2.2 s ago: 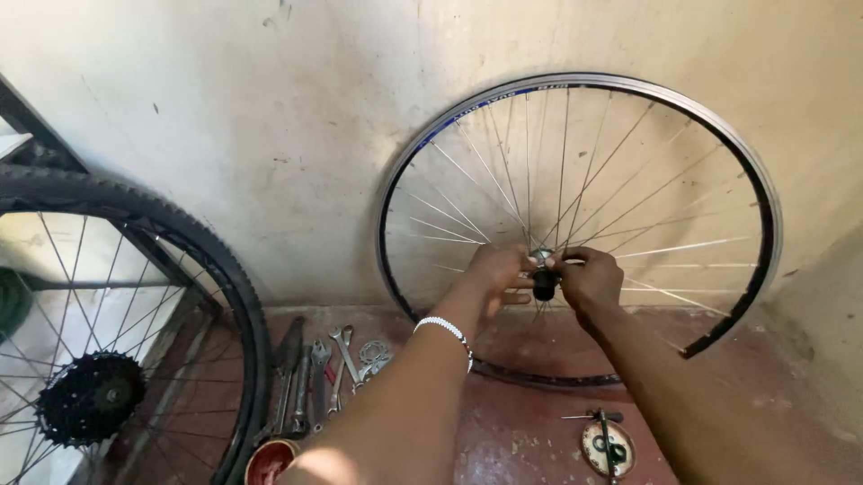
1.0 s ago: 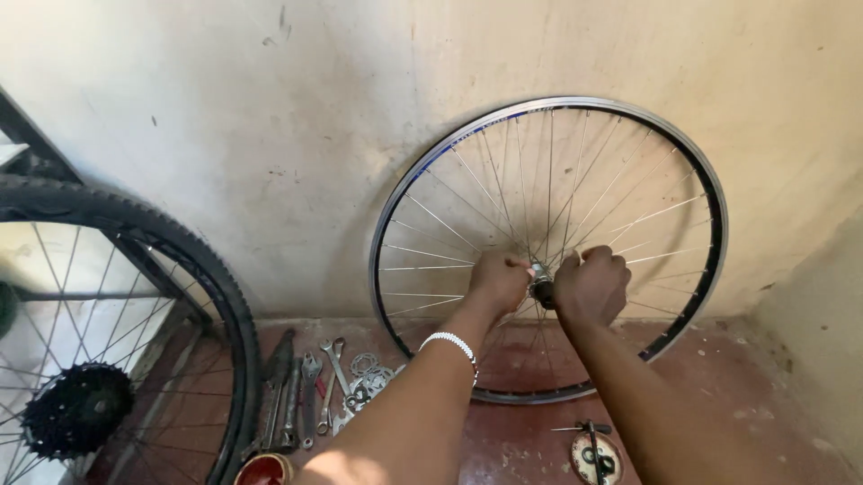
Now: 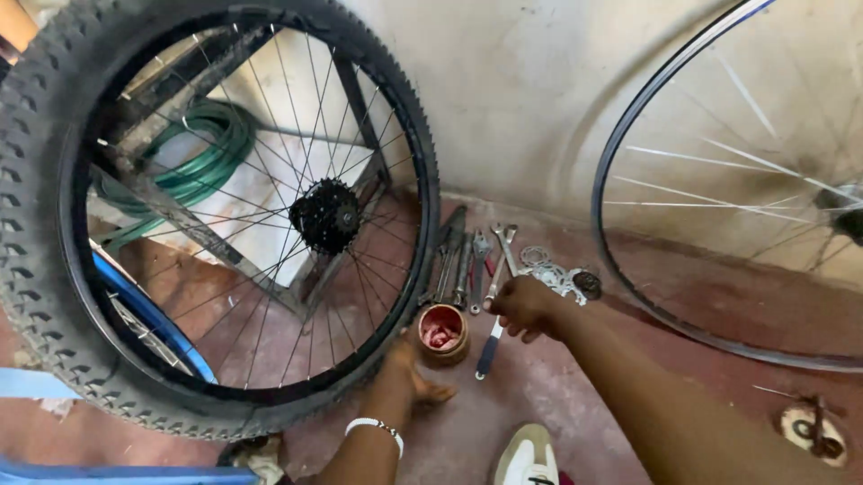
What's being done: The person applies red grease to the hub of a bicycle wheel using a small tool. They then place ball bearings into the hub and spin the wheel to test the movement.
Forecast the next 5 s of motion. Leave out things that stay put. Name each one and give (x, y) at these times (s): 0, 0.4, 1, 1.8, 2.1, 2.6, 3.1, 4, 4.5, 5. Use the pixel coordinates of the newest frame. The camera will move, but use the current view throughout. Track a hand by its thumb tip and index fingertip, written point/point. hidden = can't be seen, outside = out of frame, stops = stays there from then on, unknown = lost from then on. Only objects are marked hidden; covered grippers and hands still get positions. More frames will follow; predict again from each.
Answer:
jar of red grease: (442, 335) (429, 358) (752, 236) (755, 200) (766, 191) (785, 181) (809, 182) (858, 181) outside outside
left hand: (402, 325)/(435, 382) (396, 329)/(432, 351) (811, 176)/(794, 214) (839, 157)/(820, 185) (844, 148)/(810, 185) (859, 138)/(832, 171) outside outside outside outside
right hand: (485, 304)/(499, 317) (512, 336)/(523, 344) outside/(861, 253) outside outside/(862, 244) outside/(837, 235) outside/(854, 209) outside/(824, 234) (849, 282)/(846, 271) (853, 255)/(827, 254)

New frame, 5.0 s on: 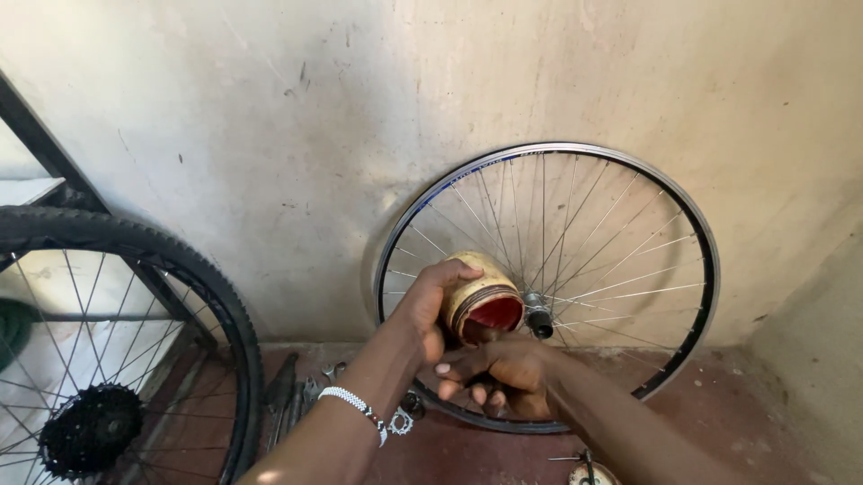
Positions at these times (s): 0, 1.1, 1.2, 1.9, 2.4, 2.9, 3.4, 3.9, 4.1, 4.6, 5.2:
jar of red grease: (480, 298) (469, 290) (478, 288) (498, 279) (497, 277) (493, 282) (487, 269) (490, 267) (495, 275) (495, 281) (501, 288)
left hand: (469, 271)/(490, 282) (440, 240)/(457, 277) (447, 240)/(460, 277) (463, 235)/(470, 271) (464, 242)/(472, 268) (475, 241)/(489, 266) (487, 236)/(480, 259) (503, 247)/(466, 256) (507, 262)/(467, 261) (485, 246)/(475, 269) (486, 253)/(486, 278)
right hand: (449, 373)/(444, 373) (568, 356)/(563, 340) (572, 370)/(564, 353) (547, 363)/(551, 344) (552, 350)/(549, 336) (516, 368)/(498, 297) (523, 337)/(507, 298) (502, 346)/(489, 315) (495, 345)/(476, 321) (537, 345)/(531, 330) (576, 368)/(570, 350)

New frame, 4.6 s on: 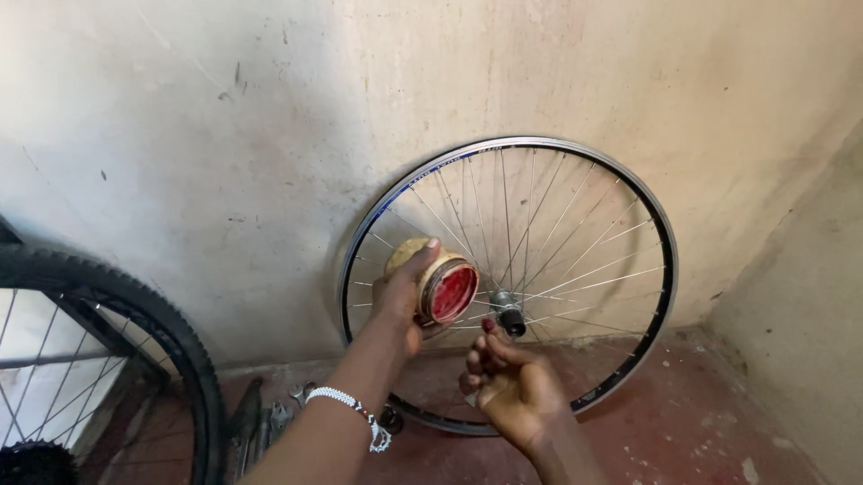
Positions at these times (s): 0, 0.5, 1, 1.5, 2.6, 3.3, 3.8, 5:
bicycle wheel without tire: (508, 286) (508, 286) (508, 286) (508, 286) (493, 284) (493, 279) stops
jar of red grease: (436, 282) (446, 289) (472, 440) (488, 484) (497, 463) stops
left hand: (433, 245)/(427, 268) (434, 252)/(439, 277) (446, 381)/(449, 402) (449, 431)/(431, 454) (498, 286)/(481, 295) (516, 280)/(497, 283) (517, 280)/(499, 284) (521, 282)/(503, 286)
right hand: (494, 340)/(488, 326) (535, 359)/(530, 341) (526, 372)/(528, 353) (529, 373)/(530, 350) (547, 376)/(542, 347) (531, 366)/(522, 332) (522, 374)/(525, 328) (526, 356)/(525, 337)

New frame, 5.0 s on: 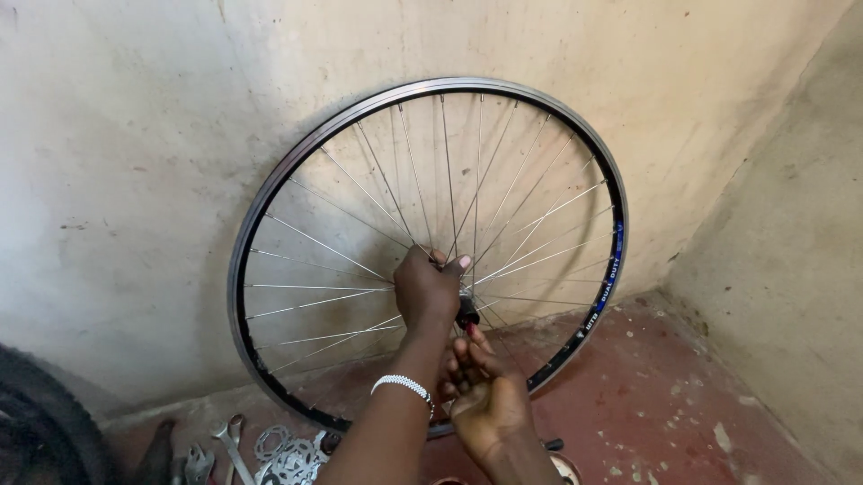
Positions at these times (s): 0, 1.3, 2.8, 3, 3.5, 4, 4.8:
jar of red grease: (449, 482) (449, 482) (449, 482) outside outside hidden (279, 328)
left hand: (462, 262)/(442, 269) (459, 270)/(451, 278) (401, 442)/(410, 463) (415, 471)/outside (388, 373)/(417, 392) (398, 304)/(433, 307) (313, 219)/(374, 244)
right hand: (475, 348)/(473, 326) (526, 353)/(513, 329) (487, 471)/(488, 464) (478, 455)/(481, 453) (485, 393)/(472, 388) (428, 450)/(430, 460) (404, 368)/(397, 306)

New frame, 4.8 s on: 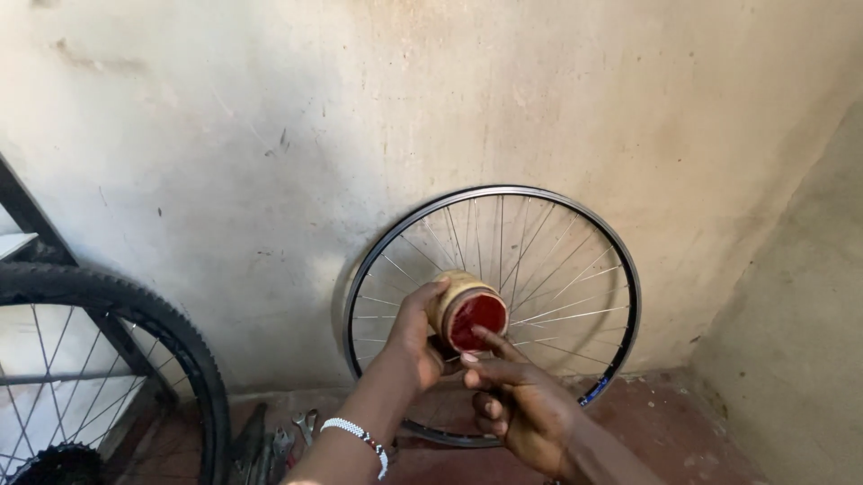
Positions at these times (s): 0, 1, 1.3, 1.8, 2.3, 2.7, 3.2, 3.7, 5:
jar of red grease: (467, 314) (457, 336) (445, 329) (455, 317) (451, 317) (447, 309) (450, 319) (446, 304) outside
left hand: (438, 281)/(461, 299) (433, 300)/(455, 322) (428, 296)/(451, 310) (437, 292)/(443, 298) (432, 290)/(448, 294) (423, 282)/(440, 288) (427, 291)/(447, 294) (409, 286)/(435, 291) (415, 421)/(414, 435)
right hand: (475, 366)/(470, 337) (516, 312)/(517, 304) (490, 364)/(478, 343) (473, 399)/(470, 358) (439, 375)/(433, 364) (463, 372)/(464, 340) (436, 401)/(438, 363) (458, 349)/(447, 336) (550, 455)/(567, 477)

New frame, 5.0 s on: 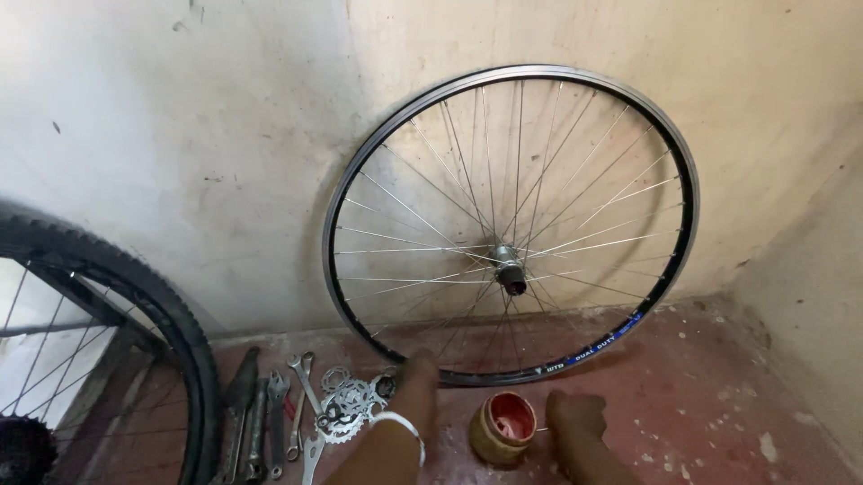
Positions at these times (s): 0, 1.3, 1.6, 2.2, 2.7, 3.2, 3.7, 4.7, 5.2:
bicycle wheel without tire: (510, 232) (572, 344) outside (537, 355) (521, 187) (494, 250) (485, 259) stops
left hand: (410, 358)/(409, 372) (214, 357)/(246, 358) (179, 426)/(178, 404) (184, 282)/(197, 285) (258, 223)/(262, 204) (301, 256)/(307, 243) (299, 249)/(298, 242) (312, 239)/(317, 232) (318, 235)/(314, 231)
right hand: (559, 388)/(576, 408) (843, 265)/(808, 264) outside/(856, 366) outside (748, 233)/(772, 220) (685, 261)/(703, 261) (652, 267)/(689, 257) (503, 329)/(500, 302) (492, 320)/(495, 304)

